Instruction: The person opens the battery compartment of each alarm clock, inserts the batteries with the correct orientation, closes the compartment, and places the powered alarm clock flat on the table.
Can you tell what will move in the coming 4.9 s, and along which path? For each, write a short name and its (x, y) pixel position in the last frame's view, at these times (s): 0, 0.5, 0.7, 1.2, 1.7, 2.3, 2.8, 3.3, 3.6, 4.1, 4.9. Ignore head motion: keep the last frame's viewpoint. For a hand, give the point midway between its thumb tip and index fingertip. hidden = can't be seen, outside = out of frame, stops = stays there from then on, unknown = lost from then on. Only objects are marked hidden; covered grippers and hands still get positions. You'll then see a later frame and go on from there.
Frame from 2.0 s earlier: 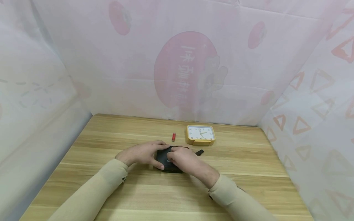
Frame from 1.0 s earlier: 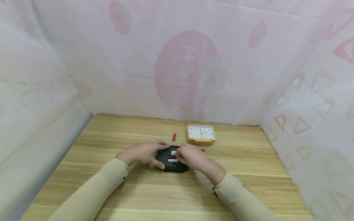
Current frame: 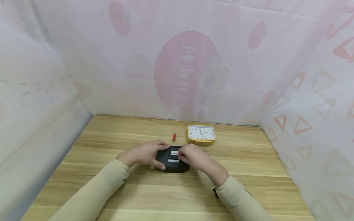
black battery cover: (200, 152) (200, 152) (200, 152) (198, 153) (198, 153) (199, 153) (198, 151) (192, 150) (188, 152) (181, 155) (176, 158)
right hand: (175, 159) (185, 150) (189, 147) (194, 151) (194, 155) (196, 155) (195, 152) (189, 151) (183, 153) (178, 155) (173, 159)

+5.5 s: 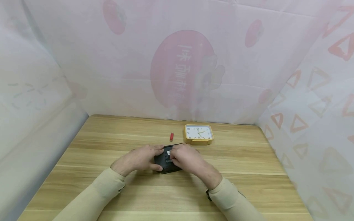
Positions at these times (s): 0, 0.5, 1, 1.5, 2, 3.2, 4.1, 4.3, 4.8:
black alarm clock: (170, 158) (170, 158) (170, 158) (170, 158) (170, 159) (170, 157) (173, 153) (173, 153) (173, 147)
right hand: (168, 160) (167, 162) (167, 162) (167, 162) (167, 162) (173, 149) (174, 148) (175, 148) (177, 145)

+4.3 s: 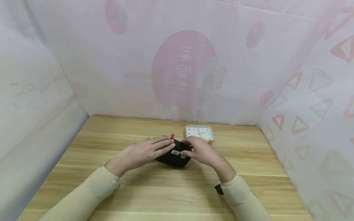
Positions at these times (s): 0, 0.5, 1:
black alarm clock: (174, 153) (174, 148) (173, 144)
left hand: (161, 152) (160, 140) (157, 141)

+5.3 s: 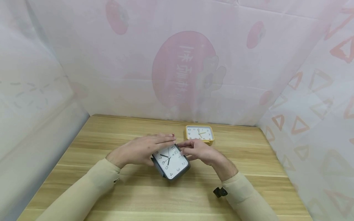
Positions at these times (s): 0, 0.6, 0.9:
black alarm clock: (170, 161) (169, 156) (167, 148)
left hand: (161, 154) (161, 150) (157, 145)
right hand: (174, 148) (175, 144) (178, 142)

